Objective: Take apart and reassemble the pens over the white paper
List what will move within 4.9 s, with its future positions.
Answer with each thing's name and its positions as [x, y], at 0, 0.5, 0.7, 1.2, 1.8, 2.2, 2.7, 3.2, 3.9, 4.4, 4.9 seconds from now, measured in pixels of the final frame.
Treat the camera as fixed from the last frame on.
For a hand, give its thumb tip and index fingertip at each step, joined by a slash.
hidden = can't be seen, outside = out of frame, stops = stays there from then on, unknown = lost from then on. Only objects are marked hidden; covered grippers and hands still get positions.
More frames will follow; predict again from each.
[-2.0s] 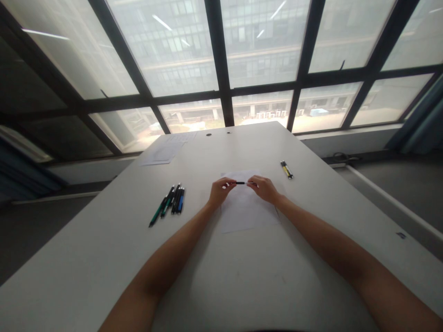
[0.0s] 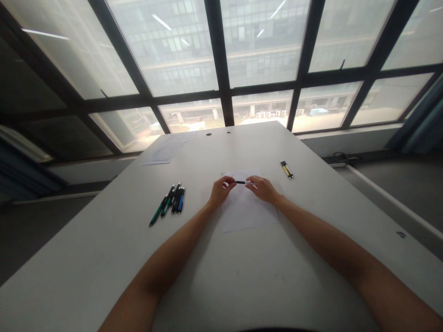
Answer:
clear pen barrel with black grip: [245, 183] [245, 183] [245, 183] [245, 184] [245, 184] [246, 184] [245, 181] [250, 170] [261, 171] [266, 172] [264, 167]
left hand: [236, 183]/[235, 182] [236, 181]/[234, 187] [236, 182]/[234, 185] [236, 183]/[235, 183] [237, 183]/[235, 183] [237, 183]/[235, 183] [237, 183]/[236, 182] [240, 173]/[240, 173] [255, 178]/[254, 178] [236, 180]/[238, 179] [248, 196]/[246, 181]
right hand: [247, 185]/[246, 183] [248, 186]/[248, 185] [247, 186]/[248, 185] [247, 186]/[246, 182] [247, 185]/[248, 186] [247, 186]/[249, 185] [249, 180]/[249, 186] [261, 167]/[256, 168] [272, 154]/[269, 162] [271, 154]/[266, 158] [260, 163]/[260, 166]

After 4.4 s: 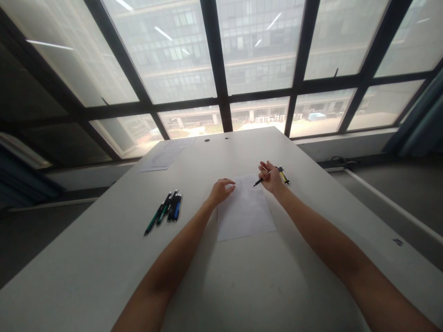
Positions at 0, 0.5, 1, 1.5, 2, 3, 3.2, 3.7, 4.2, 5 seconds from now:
clear pen barrel with black grip: [263, 178] [261, 173] [261, 176] [259, 177] [268, 176] [259, 174] [270, 168] [281, 170] [280, 176] [280, 173]
left hand: [234, 186]/[235, 184] [245, 202]/[244, 186] [247, 205]/[246, 188] [247, 204]/[246, 188] [247, 204]/[246, 188] [250, 196]/[250, 179] [245, 190]/[244, 176] [243, 187]/[245, 178] stops
right hand: [268, 160]/[263, 164] [257, 169]/[257, 172] [249, 179]/[252, 184] [251, 183]/[254, 186] [259, 174]/[259, 176] [260, 174]/[257, 167] [269, 163]/[276, 153] [278, 169]/[281, 172] [287, 170]/[286, 167] [282, 175]/[284, 171]

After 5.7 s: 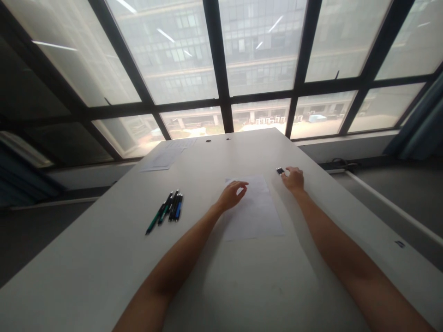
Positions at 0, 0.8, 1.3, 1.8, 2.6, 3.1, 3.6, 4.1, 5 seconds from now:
dark green and black pen: [165, 208] [165, 208] [165, 208] [169, 206] [168, 188] [223, 182] [249, 178] stops
left hand: [245, 189]/[249, 186] [219, 186]/[218, 183] [186, 188]/[183, 183] [183, 194]/[178, 191] [180, 175]/[181, 169] [224, 171]/[223, 169] [238, 179]/[237, 177] [237, 183]/[236, 181] [237, 181]/[236, 181]
right hand: [284, 173]/[286, 169] [271, 179]/[268, 178] [272, 179]/[269, 179] [273, 179]/[270, 179] [272, 179]/[269, 178] [258, 175]/[255, 179] [262, 177]/[261, 177] stops

